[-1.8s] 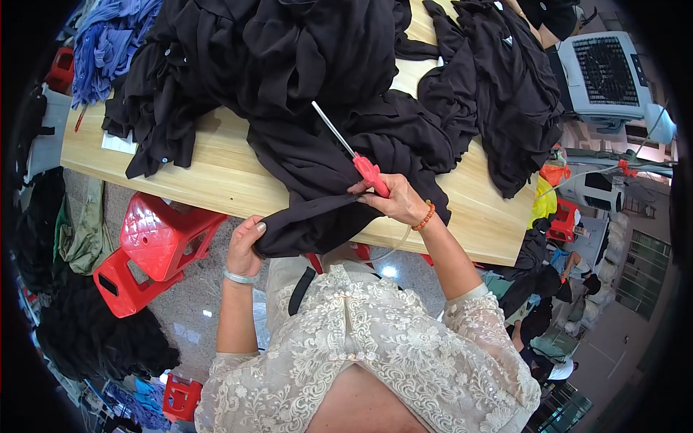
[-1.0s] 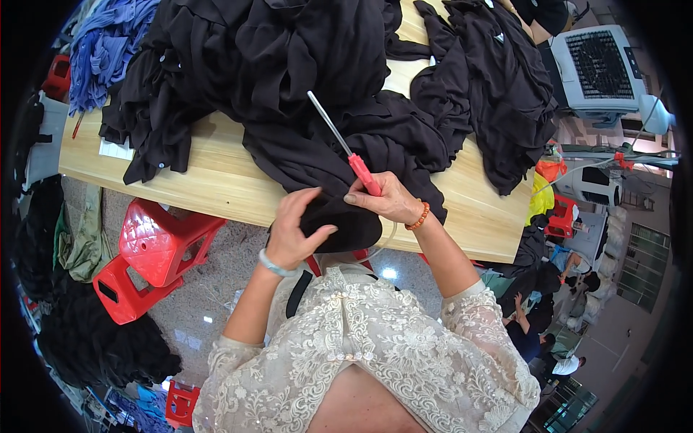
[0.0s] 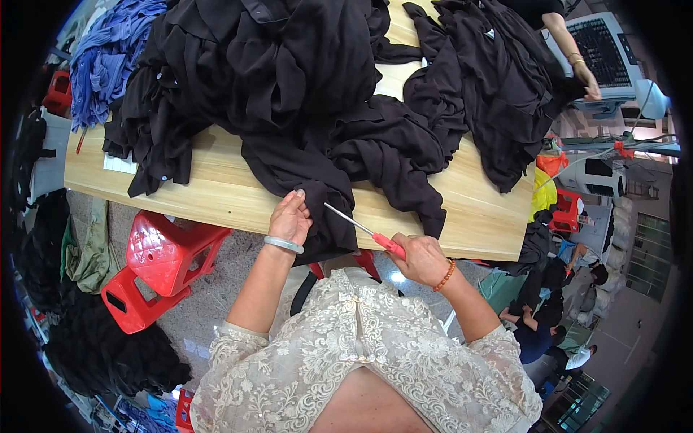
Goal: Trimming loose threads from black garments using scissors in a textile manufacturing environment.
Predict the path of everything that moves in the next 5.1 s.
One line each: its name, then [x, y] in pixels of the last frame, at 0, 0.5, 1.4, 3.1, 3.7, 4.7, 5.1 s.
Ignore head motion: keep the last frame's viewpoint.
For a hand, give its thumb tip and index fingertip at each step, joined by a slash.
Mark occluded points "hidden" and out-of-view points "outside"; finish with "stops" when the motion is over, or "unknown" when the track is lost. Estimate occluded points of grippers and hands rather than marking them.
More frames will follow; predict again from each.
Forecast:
red-handled thread trimmer: [380, 239] [378, 223] [338, 150] [367, 244] [430, 196] [395, 196] [393, 175]
black buttoned garment: [305, 182] [305, 181] [300, 179] [303, 189] [265, 177] [217, 178] [217, 178]
black buttoned garment: [390, 146] [390, 146] [390, 146] [390, 146] [390, 146] [336, 166] [376, 171]
left hand: [304, 189]/[301, 192] [318, 196]/[319, 199] [318, 216]/[318, 199] [290, 223]/[292, 215] [234, 154]/[226, 134] [262, 175]/[280, 166] [380, 250]/[388, 231]
right hand: [393, 255]/[398, 248] [380, 242]/[389, 234] [331, 185]/[344, 184] [382, 257]/[392, 247] [415, 219]/[427, 209] [378, 230]/[394, 205] [390, 204]/[392, 186]

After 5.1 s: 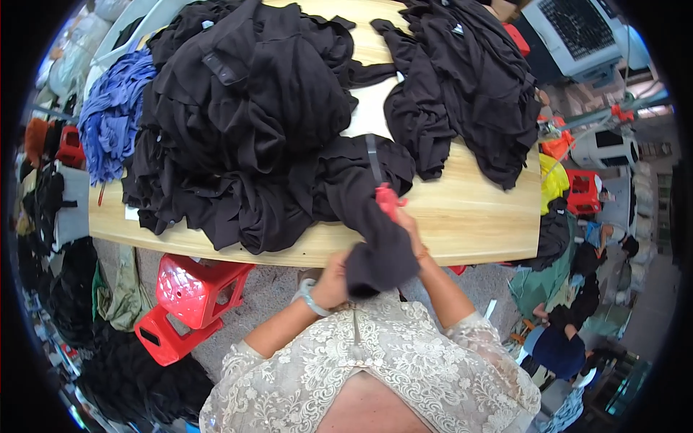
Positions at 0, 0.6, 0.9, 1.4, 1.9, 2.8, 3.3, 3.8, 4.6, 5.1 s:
red-handled thread trimmer: [384, 195] [323, 104] [340, 181] [361, 182] [347, 203] [350, 227] [358, 201] [332, 249] [337, 226] [342, 236]
black buttoned garment: [363, 195] [300, 197] [290, 203] [303, 211] [314, 198] [300, 201] [300, 202] [305, 200] [296, 191] [302, 197]
left hand: [369, 270]/[375, 251] [249, 259]/[265, 254] [255, 241]/[246, 234] [270, 249]/[266, 244] [248, 212]/[252, 219] [251, 234]/[253, 230] [239, 219]/[248, 230] [257, 231]/[255, 224] [217, 186]/[217, 177] [262, 229]/[251, 219]
right hand: [385, 222]/[385, 205] [326, 148]/[334, 132] [349, 207]/[358, 190] [379, 200]/[377, 193] [360, 225]/[355, 214] [367, 241]/[363, 227] [366, 223]/[369, 211] [359, 256]/[359, 247] [357, 238]/[358, 228] [361, 247]/[359, 235]

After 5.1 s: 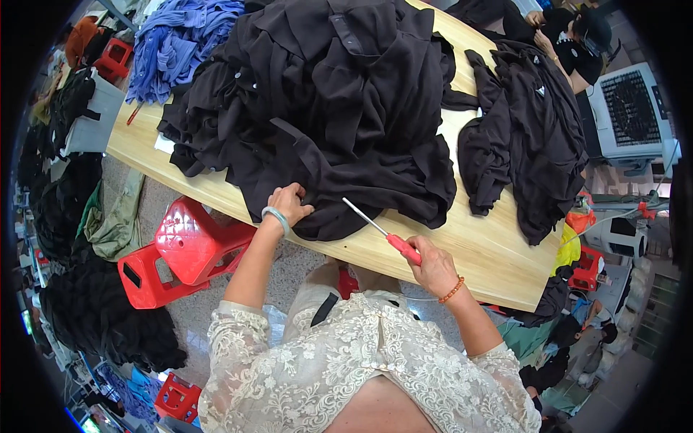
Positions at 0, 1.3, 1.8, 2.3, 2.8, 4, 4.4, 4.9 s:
red-handled thread trimmer: [395, 241] [375, 240] [460, 224] [571, 209] [557, 150] [534, 284] [509, 255] [441, 307]
black buttoned garment: [352, 189] [354, 187] [368, 178] [397, 192] hidden hidden hidden hidden
pile of black garments: [527, 135] [527, 135] [527, 135] [527, 135] [531, 141] [498, 202] stops
left hand: [308, 207]/[299, 193] [307, 212]/[301, 207] [283, 176]/[300, 158] [417, 199]/[411, 180] [506, 148]/[475, 126] [461, 239]/[473, 209] [460, 223]/[470, 219] [465, 244]/[459, 248]
right hand: [410, 257]/[412, 245] [396, 256]/[401, 248] [455, 236]/[457, 242] [559, 213]/[553, 214] [545, 160]/[547, 166] [518, 281]/[520, 276] [489, 269]/[499, 258] [448, 311]/[454, 305]

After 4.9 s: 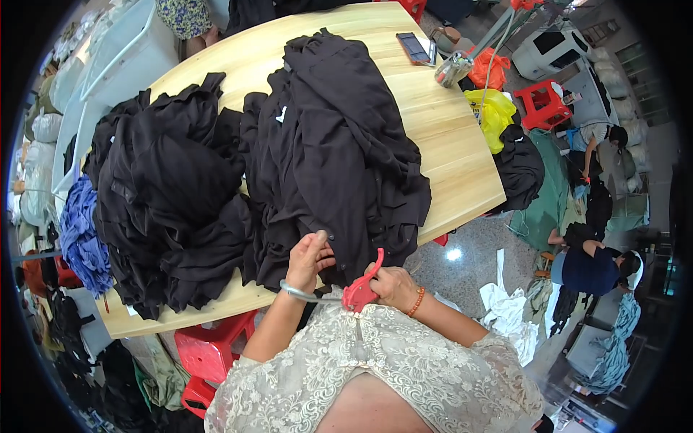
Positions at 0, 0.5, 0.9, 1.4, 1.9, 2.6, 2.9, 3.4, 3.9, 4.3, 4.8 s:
red-handled thread trimmer: [355, 294] [403, 257] [390, 258] [367, 254] [377, 252] [392, 266] [428, 212] [405, 149] [332, 233] [341, 228] [405, 222]
black buttoned garment: [338, 157] [332, 161] [335, 163] [326, 161] [330, 164] [327, 158] [302, 161] [204, 107] [173, 138] stops
black buttoned garment: hidden hidden hidden hidden hidden hidden hidden [337, 166] [337, 166] [329, 145] [318, 147]
left hand: [321, 233]/[326, 237] [312, 230]/[318, 232] [287, 209]/[288, 214] [276, 226]/[282, 225] [313, 237]/[320, 232] [329, 240]/[330, 240] [227, 216]/[222, 209] [61, 164]/[57, 167] [174, 190]/[168, 181] [299, 205]/[297, 200] [263, 212]/[240, 198]
right hand: [368, 292]/[369, 284] [407, 270]/[416, 258] [394, 268]/[398, 252] [377, 268]/[383, 261] [384, 265]/[384, 252] [399, 282]/[405, 270] [416, 224]/[423, 227] [402, 174]/[409, 160] [349, 244]/[347, 230] [352, 245]/[354, 236] [410, 238]/[416, 228]

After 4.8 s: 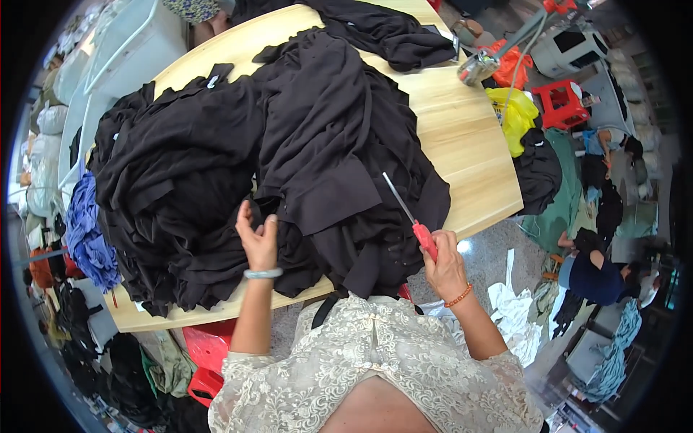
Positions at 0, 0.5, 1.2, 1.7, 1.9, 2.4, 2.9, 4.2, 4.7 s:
red-handled thread trimmer: [421, 233] [384, 210] [404, 253] [411, 245] [404, 217] [380, 211] [395, 256] [438, 220] [435, 212]
black buttoned garment: [330, 146] [315, 134] [317, 136] [323, 139] [329, 150] [329, 148] [326, 145] [155, 83] [170, 144]
left hand: [273, 218]/[247, 202] [287, 200]/[285, 199] [332, 213]/[335, 225] [354, 222]/[346, 237] [403, 243]/[393, 255] [309, 202]/[322, 223] [303, 225]/[313, 223] [44, 196]/[43, 181] [198, 253]/[205, 248]
right hand: [425, 249]/[433, 239] [385, 224]/[396, 222] [417, 267]/[413, 247] [415, 261]/[417, 246] [400, 237]/[405, 212] [384, 229]/[388, 204] [404, 269]/[404, 254] [426, 232]/[429, 216] [422, 223]/[434, 229]

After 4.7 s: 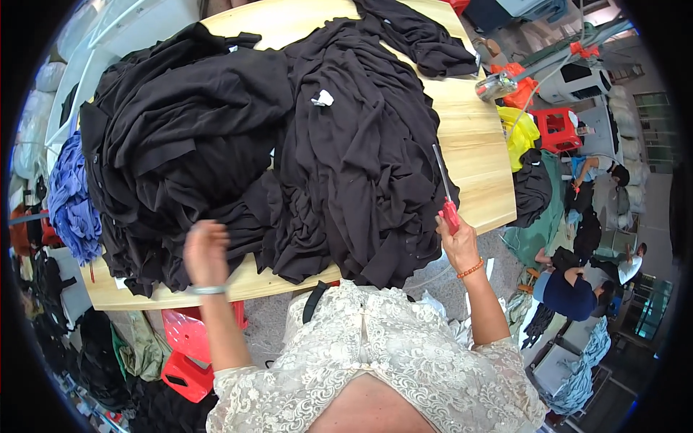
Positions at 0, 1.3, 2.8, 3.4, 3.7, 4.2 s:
red-handled thread trimmer: [449, 210] [456, 182] [467, 167] [426, 221] [436, 224] [428, 224]
black buttoned garment: [370, 152] [368, 167] [386, 138] [365, 145] [365, 142] [363, 138]
left hand: [203, 227]/[211, 222] [349, 216]/[342, 206] [424, 210]/[421, 196] [290, 245]/[283, 232] [333, 208]/[315, 188] [290, 219]/[287, 205]
right hand: [437, 219]/[446, 226] [437, 205]/[451, 183] [455, 202]/[446, 183] [432, 241]/[433, 234] [448, 229]/[450, 219] [433, 233]/[434, 213]

